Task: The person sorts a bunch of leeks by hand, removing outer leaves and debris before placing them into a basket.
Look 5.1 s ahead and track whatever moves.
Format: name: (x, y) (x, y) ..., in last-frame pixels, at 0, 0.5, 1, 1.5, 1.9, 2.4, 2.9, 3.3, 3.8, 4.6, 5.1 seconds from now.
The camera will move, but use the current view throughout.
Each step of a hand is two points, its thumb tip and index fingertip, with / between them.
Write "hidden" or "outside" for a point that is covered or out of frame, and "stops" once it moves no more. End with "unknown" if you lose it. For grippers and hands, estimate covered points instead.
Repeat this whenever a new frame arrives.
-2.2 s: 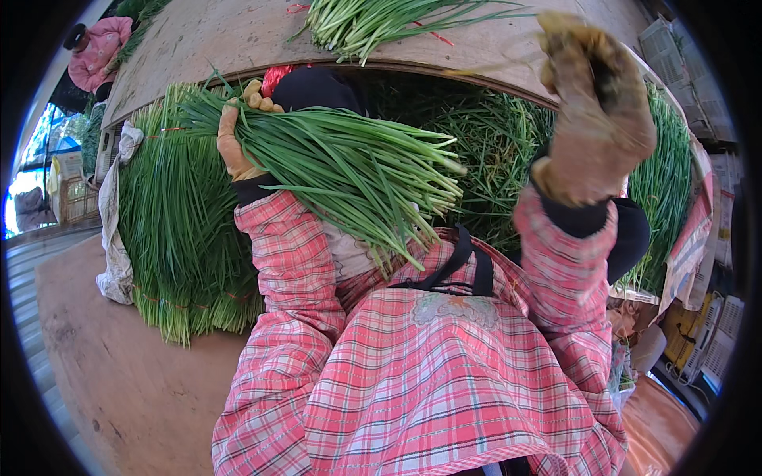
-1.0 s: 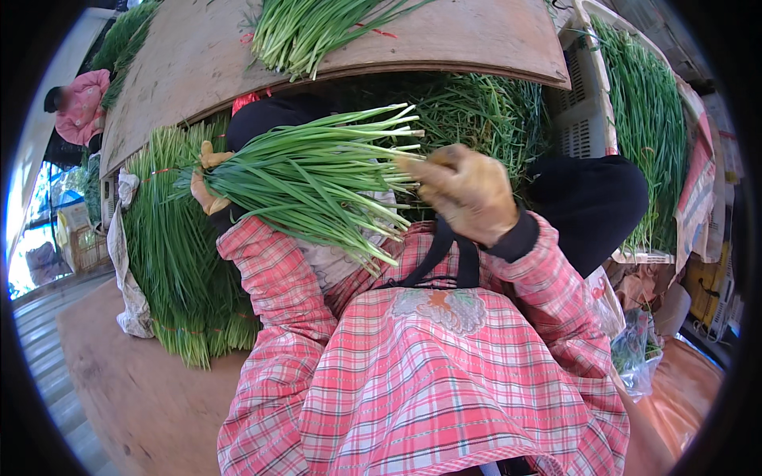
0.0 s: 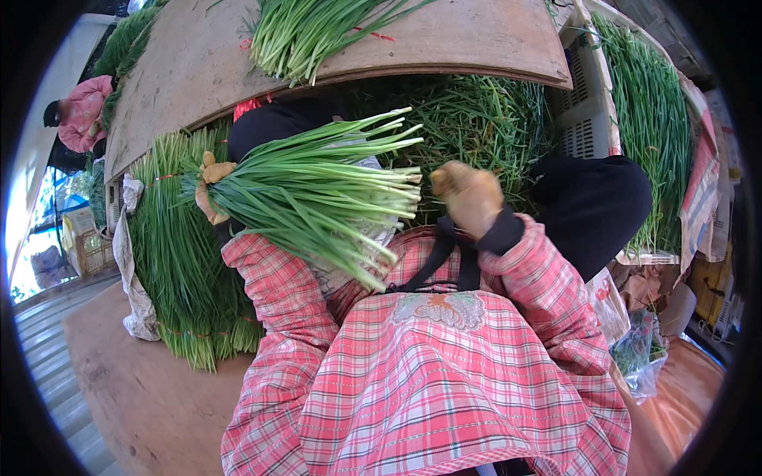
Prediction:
bunch of green leeks: (312, 188) (320, 183) (317, 172) (313, 169) (309, 171) (307, 169) (317, 175) (307, 160) (307, 153) (305, 150) (312, 154)
left hand: (206, 172)/(210, 166) (207, 161)/(208, 175) (208, 153)/(212, 154) (208, 137)/(224, 124) (206, 139)/(218, 133) (206, 145)/(220, 133) (203, 154)/(216, 142) (202, 139)/(218, 125) (209, 136)/(223, 119) (212, 131)/(228, 116) (213, 134)/(224, 123)
right hand: (435, 179)/(437, 179) (446, 142)/(432, 141) (388, 222)/(389, 184) (475, 172)/(473, 166) (418, 201)/(408, 190) (379, 174)/(390, 178) (476, 184)/(498, 155) (425, 134)/(420, 126) (392, 174)/(360, 160) (363, 189)/(364, 153) (492, 128)/(475, 130)

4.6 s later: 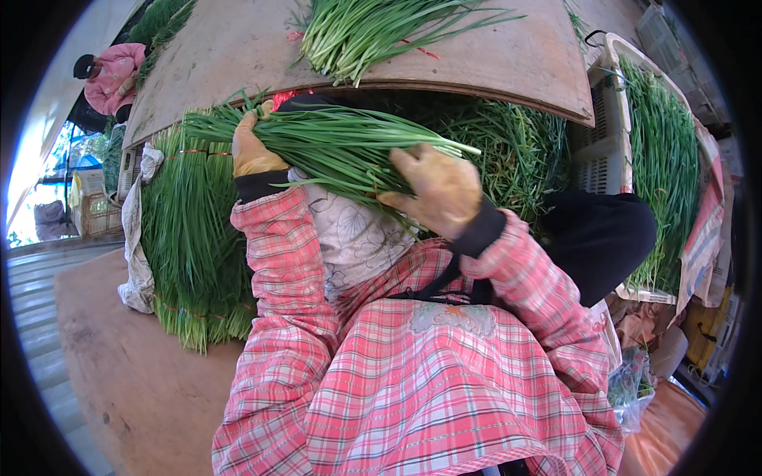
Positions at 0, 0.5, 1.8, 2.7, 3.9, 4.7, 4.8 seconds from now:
left hand: (251, 112)/(270, 100) (253, 115)/(266, 106) (251, 114)/(268, 102) (252, 114)/(270, 102) (240, 141)/(259, 124) (242, 142)/(256, 128) (239, 144)/(254, 129)
right hand: (396, 193)/(402, 159) (522, 154)/(506, 154) (434, 159)/(431, 145) (434, 177)/(444, 169) (534, 221)/(541, 221) (517, 194)/(525, 194) (525, 206)/(530, 205)

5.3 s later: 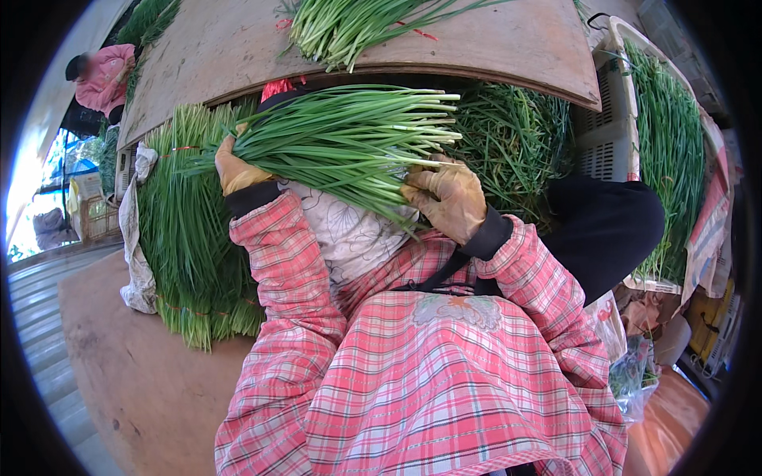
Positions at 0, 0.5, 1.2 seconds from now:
bunch of green leeks: (333, 140) (333, 138) (339, 125)
right hand: (407, 191)/(409, 179) (428, 156)/(425, 153) (414, 165)/(404, 170)

